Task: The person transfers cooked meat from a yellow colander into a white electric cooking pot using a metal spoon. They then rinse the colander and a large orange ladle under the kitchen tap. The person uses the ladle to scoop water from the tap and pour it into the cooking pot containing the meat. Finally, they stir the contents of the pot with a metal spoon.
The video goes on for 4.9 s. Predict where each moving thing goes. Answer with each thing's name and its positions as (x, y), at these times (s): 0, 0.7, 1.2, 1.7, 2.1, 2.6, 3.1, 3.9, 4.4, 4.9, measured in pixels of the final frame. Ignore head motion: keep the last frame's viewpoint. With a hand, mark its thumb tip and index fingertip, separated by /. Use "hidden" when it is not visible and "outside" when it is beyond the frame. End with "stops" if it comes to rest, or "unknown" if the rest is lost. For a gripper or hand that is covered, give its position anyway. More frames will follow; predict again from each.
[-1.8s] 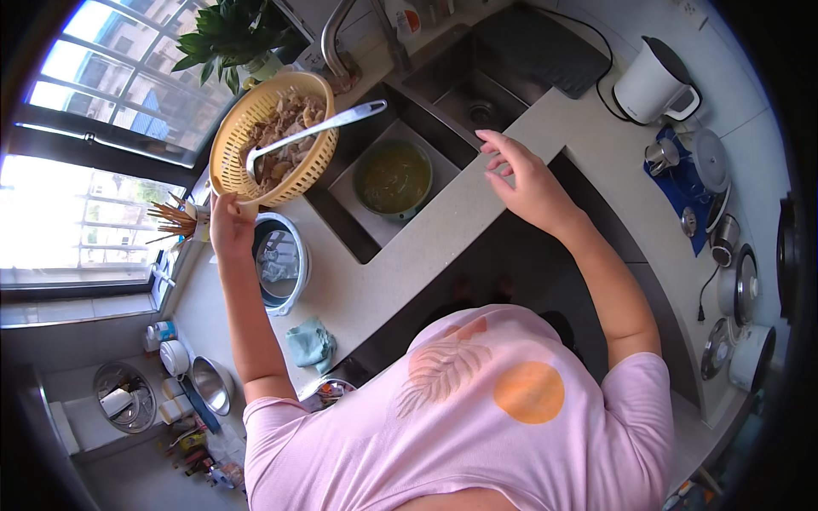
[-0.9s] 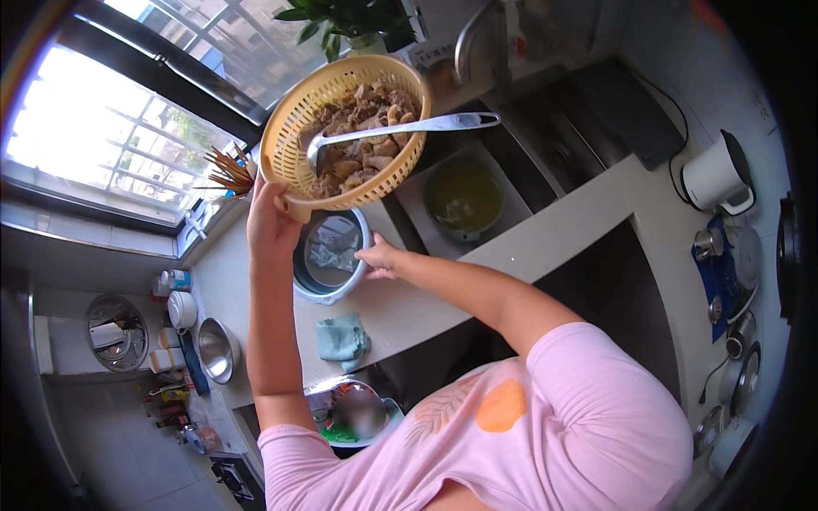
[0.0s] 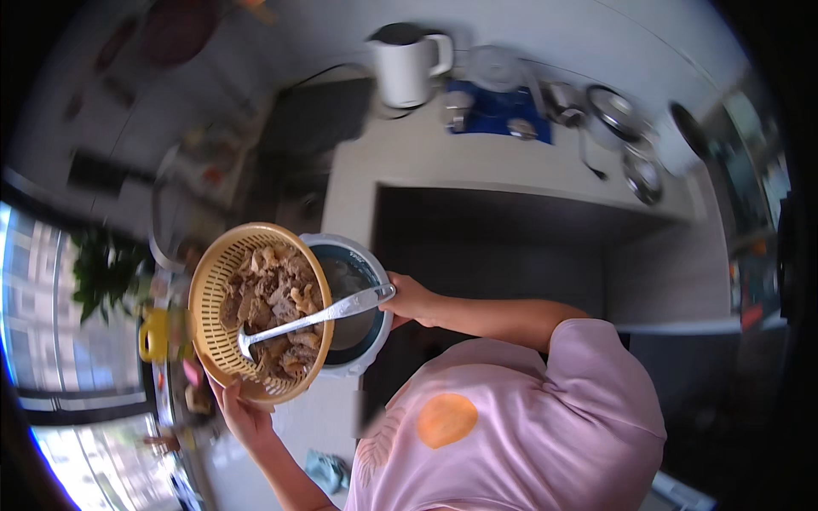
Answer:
yellow plastic colander: (261, 313) (604, 161) (693, 163) (712, 175) (714, 186) (715, 177) (716, 136) (693, 105) (694, 105) (699, 109)
long metal spoon: (314, 318) (630, 204) (706, 199) (723, 204) (725, 212) (727, 204) (727, 160) (703, 124) (700, 121) (704, 127)
cooked meat pieces: (272, 310) (581, 181) (673, 183) (694, 192) (696, 201) (697, 193) (701, 146) (683, 108) stops
blue collapsible basin: (343, 304) (662, 215) (717, 220) (722, 230) (723, 230) (713, 218) (701, 206) stops
left hand: (237, 385)/(213, 356) (578, 165)/(557, 134) (674, 144)/(663, 127) (697, 161)/(688, 143) (703, 178)/(691, 158) (705, 167)/(694, 150) (706, 121)/(698, 107) (682, 90)/(676, 77) (683, 88)/(677, 75) (688, 89)/(686, 77)
right hand: (377, 303)/(371, 287) (649, 250)/(638, 237) (707, 253)/(703, 248) (710, 251)/(707, 249) (705, 243)/(698, 243) (706, 235)/(699, 233) (706, 233)/(700, 235) (729, 159)/(724, 160) (713, 145)/(710, 145) (714, 150)/(713, 149)

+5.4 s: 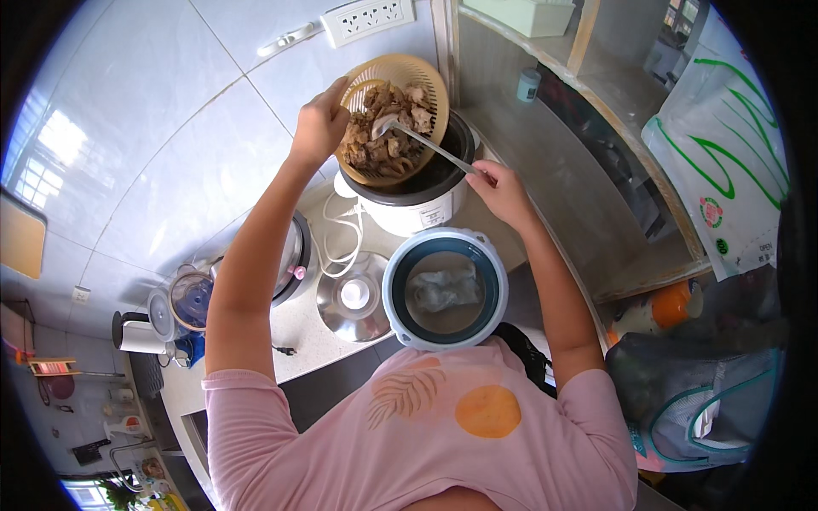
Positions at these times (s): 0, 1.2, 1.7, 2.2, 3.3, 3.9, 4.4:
yellow plastic colander: (390, 120) (394, 119) (398, 118) (394, 100) (373, 104) (365, 109) (384, 208)
long metal spoon: (429, 144) (432, 163) (450, 150) (436, 152) (436, 160) (452, 142) (426, 239)
cooked meat pieces: (386, 130) (405, 157) (416, 163) stops
left hand: (340, 108)/(344, 77) (347, 118)/(360, 85) (353, 124)/(369, 89) (343, 124)/(358, 85) (321, 146)/(335, 107) (310, 146)/(305, 106) (302, 243)/(289, 210)
right hand: (468, 178)/(474, 169) (469, 189)/(472, 186) (480, 183)/(484, 177) (472, 188)/(475, 185) (468, 183)/(474, 185) (494, 191)/(498, 181) (496, 289)/(494, 263)

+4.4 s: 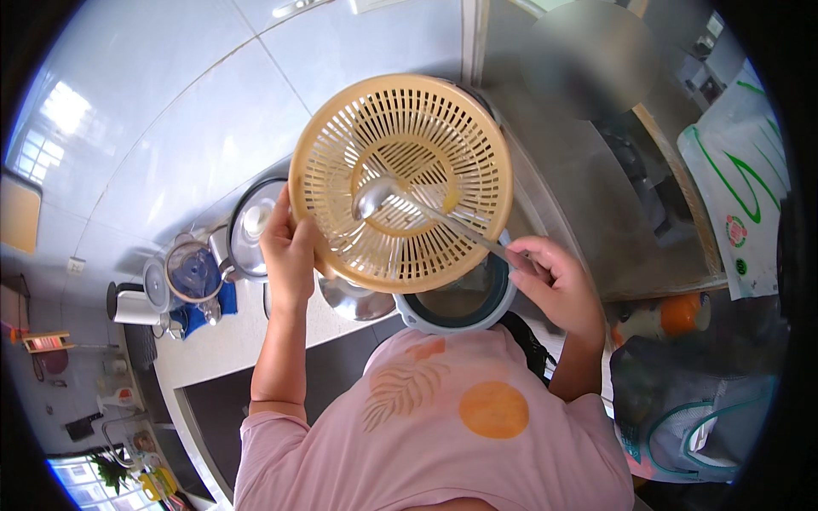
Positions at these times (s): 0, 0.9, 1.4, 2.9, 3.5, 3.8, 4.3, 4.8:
yellow plastic colander: (400, 183) (436, 269) (442, 269) (164, 460) (174, 490) (179, 487) (184, 479) (178, 480)
long metal spoon: (444, 220) (464, 281) (452, 255) (174, 443) (194, 487) (195, 481) (196, 472) (186, 467)
blue collapsible basin: (458, 291) hidden hidden (220, 418) (179, 386) (183, 370) (153, 409) (153, 409)
left hand: (310, 215)/(298, 179) (362, 293)/(355, 257) (369, 295)/(357, 264) (188, 490)/(181, 486) outside (201, 508)/(200, 509) (204, 498)/(203, 500) (199, 499)/(198, 501)
right hand: (513, 278)/(513, 252) (544, 284)/(544, 279) (496, 295)/(498, 286) (208, 406)/(207, 404) (174, 378)/(175, 375) (179, 369)/(180, 366) (133, 409)/(134, 408) (168, 453)/(166, 450)

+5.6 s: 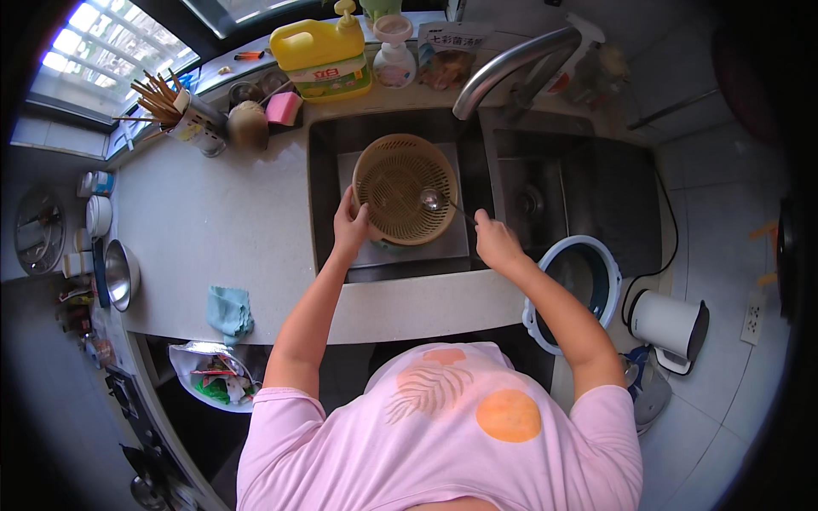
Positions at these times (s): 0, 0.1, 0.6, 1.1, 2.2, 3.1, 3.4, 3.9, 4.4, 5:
yellow plastic colander: (405, 189) (406, 192) (405, 201) stops
long metal spoon: (459, 211) (459, 214) (446, 207) (426, 218) (441, 235) (388, 216) stops
teal cleaning cloth: (229, 313) (229, 313) (229, 313) (229, 313) (247, 285) (228, 203) (323, 195) (256, 217) (257, 231) (257, 231)
left hand: (366, 204)/(353, 184) (367, 207)/(354, 189) (373, 222)/(355, 204) (324, 281)/(322, 268) (262, 288)/(249, 277) (221, 208)/(221, 197) (314, 200)/(315, 186) (256, 235)/(242, 224) (274, 265)/(282, 254) (419, 353)/(436, 347)
right hand: (484, 232)/(480, 222) (486, 234)/(481, 224) (469, 230)/(465, 218) (442, 238)/(437, 224) (461, 242)/(458, 228) (431, 278)/(426, 272) (427, 295)/(420, 287) (748, 258)/(754, 245) unknown

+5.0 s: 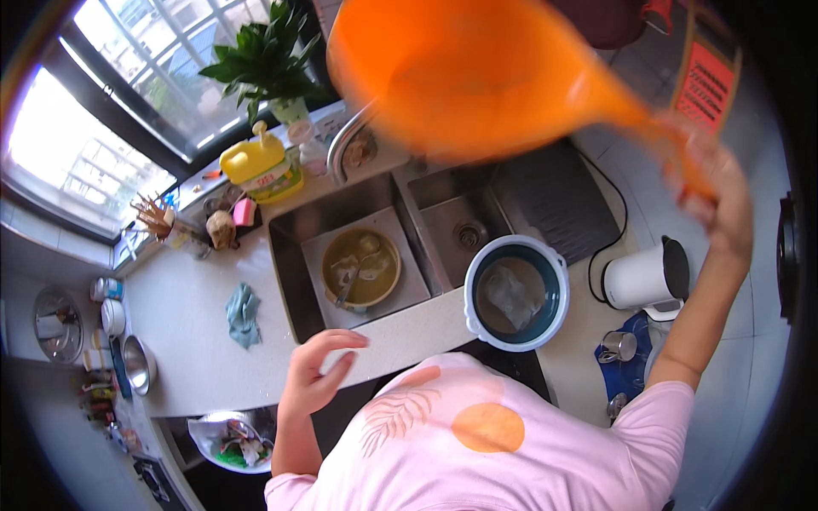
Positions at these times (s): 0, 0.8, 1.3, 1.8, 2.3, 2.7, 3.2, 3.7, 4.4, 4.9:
large orange ladle: (479, 70) (319, 244) (364, 217) (359, 219) (355, 228) (356, 228) (362, 234) (359, 237) (360, 237) (359, 224)
left hand: (348, 356)/(356, 346) (355, 290)/(353, 286) (388, 276)/(386, 271) (383, 272)/(382, 273) (367, 274)/(364, 277) (361, 272)/(361, 273) (361, 279)/(363, 274) (361, 280)/(362, 278) (365, 282)/(365, 278) (360, 273)/(361, 270)
right hand: (688, 134)/(653, 121) (434, 167)/(432, 172) (455, 129)/(455, 131) (458, 166)/(455, 168) (487, 249)/(482, 251) (519, 279)/(514, 281) (554, 333)/(563, 327) (549, 332)/(553, 336) stops

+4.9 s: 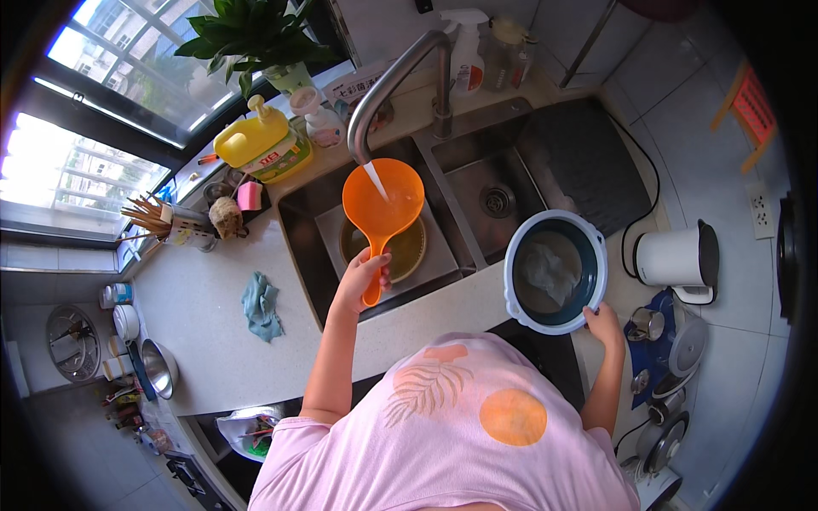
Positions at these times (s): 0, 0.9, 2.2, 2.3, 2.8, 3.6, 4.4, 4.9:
large orange ladle: (383, 203) (381, 202) (388, 218) (390, 219) (392, 213) (394, 219) (392, 218) (588, 324)
left hand: (387, 257)/(388, 253) (390, 259)/(389, 252) (398, 273)/(395, 269) (398, 274)/(395, 270) (403, 272)/(400, 265) (407, 274)/(403, 266) (403, 291)/(397, 282) (524, 405)/(525, 395)
right hand: (586, 308)/(590, 309) (585, 308)/(590, 308) (496, 138)/(495, 146) (486, 124)/(484, 131) (468, 92)/(469, 92) (460, 85)/(461, 85) (446, 260)/(440, 264) (536, 368)/(510, 352)

